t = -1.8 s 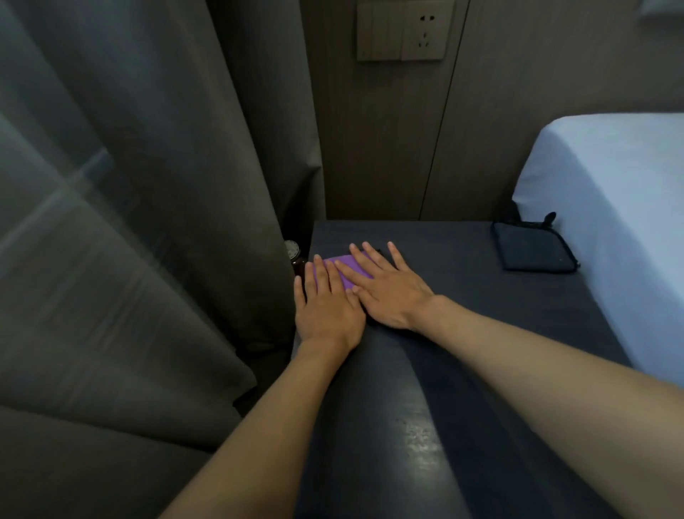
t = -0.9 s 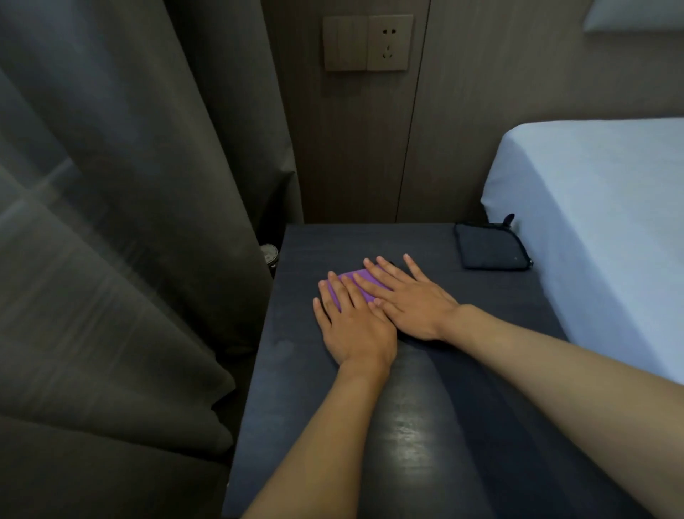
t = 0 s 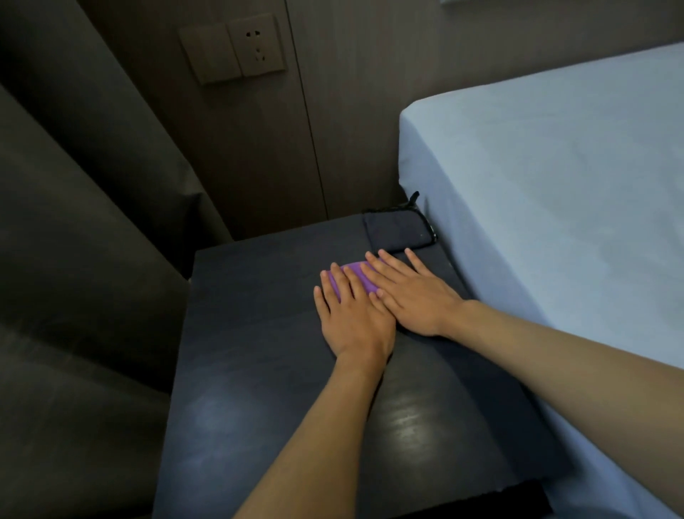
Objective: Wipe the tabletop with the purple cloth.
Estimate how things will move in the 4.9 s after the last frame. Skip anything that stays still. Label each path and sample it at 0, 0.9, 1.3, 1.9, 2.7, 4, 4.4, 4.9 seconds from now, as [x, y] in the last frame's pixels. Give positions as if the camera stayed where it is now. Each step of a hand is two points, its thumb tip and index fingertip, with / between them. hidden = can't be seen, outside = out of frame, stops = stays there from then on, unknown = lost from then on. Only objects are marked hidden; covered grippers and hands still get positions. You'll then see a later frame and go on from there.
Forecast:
purple and gray cloth: [360, 280] [425, 283] [418, 300] [355, 315] [208, 352] [350, 371] [435, 345] [475, 371]
left hand: [370, 289]/[343, 265] [419, 293]/[414, 258] [408, 311]/[413, 272] [344, 327]/[351, 288] [202, 369]/[194, 329] [361, 393]/[312, 362] [448, 368]/[410, 315] [472, 393]/[467, 332]
right hand: [376, 288]/[364, 259] [423, 296]/[439, 264] [409, 313]/[441, 285] [343, 329]/[376, 299] [204, 367]/[215, 325] [368, 381]/[338, 348] [453, 364]/[436, 323] [469, 403]/[487, 370]

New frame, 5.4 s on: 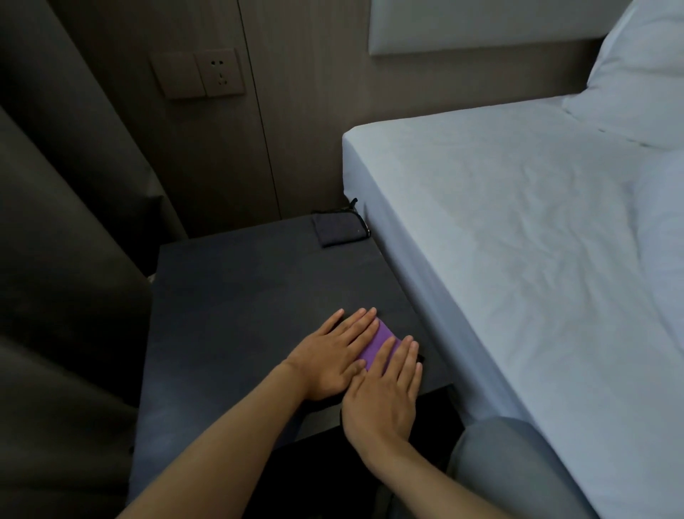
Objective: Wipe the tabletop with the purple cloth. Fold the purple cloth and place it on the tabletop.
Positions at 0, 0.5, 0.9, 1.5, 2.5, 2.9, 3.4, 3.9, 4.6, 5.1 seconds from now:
purple and gray cloth: [377, 346] [290, 359] [185, 396] [246, 405] [397, 340] [371, 306] [292, 106] hidden hidden hidden
left hand: [367, 358]/[377, 317] [282, 375]/[288, 330] [180, 419]/[165, 374] [268, 422]/[223, 412] [400, 348]/[376, 310] [361, 313]/[343, 271] [257, 112]/[237, 84] unknown
right hand: [365, 373]/[391, 352] [278, 383]/[309, 346] [183, 413]/[185, 366] [265, 414]/[231, 395] [400, 334]/[384, 312] [364, 291]/[356, 284] [319, 77]/[311, 47] unknown

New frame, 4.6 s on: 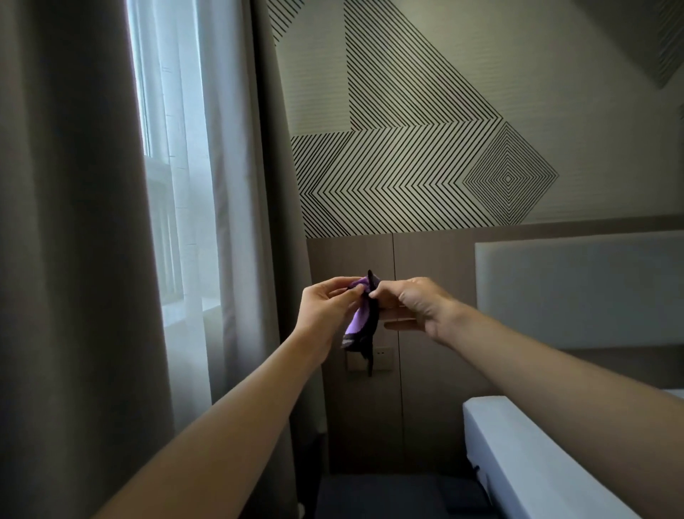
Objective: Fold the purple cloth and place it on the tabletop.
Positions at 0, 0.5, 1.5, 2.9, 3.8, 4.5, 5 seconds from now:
purple and gray cloth: [362, 317] [373, 316] [388, 345] [382, 322] [411, 400] [392, 358] [393, 346]
left hand: [361, 290]/[364, 285] [328, 301]/[329, 302] [363, 303]/[386, 313] [322, 295]/[325, 295] [415, 363]/[430, 354] [386, 326]/[392, 317] [370, 324]/[378, 307]
right hand: [373, 295]/[371, 300] [404, 263]/[404, 272] [374, 325]/[384, 316] [432, 284]/[443, 287] [387, 299]/[409, 312] [409, 317]/[400, 321] [407, 315]/[394, 300]

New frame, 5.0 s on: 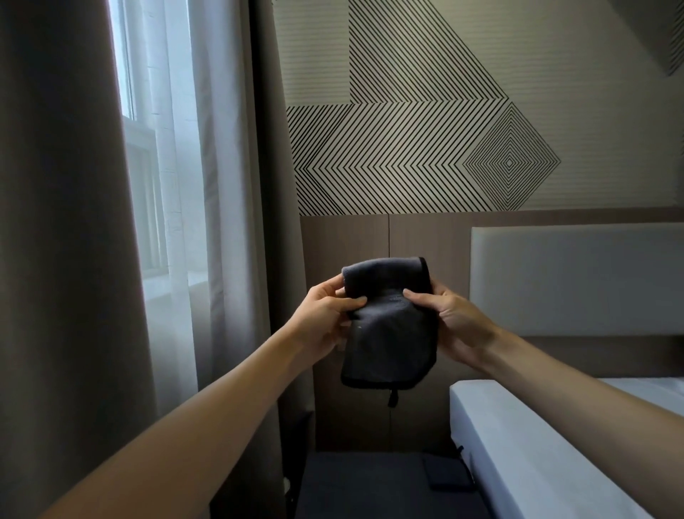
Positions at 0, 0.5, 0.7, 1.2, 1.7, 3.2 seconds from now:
purple and gray cloth: [389, 324] [363, 327] [383, 336] [390, 372] [405, 418] [411, 469]
left hand: [365, 301]/[375, 283] [350, 291]/[358, 275] [355, 294]/[357, 293] [351, 328]/[364, 338] [395, 407]/[390, 401] [411, 467]/[402, 444]
right hand: [405, 292]/[392, 276] [412, 310]/[391, 327] [392, 308]/[413, 316] [388, 344]/[390, 345] [409, 404]/[409, 400] [423, 480]/[416, 470]

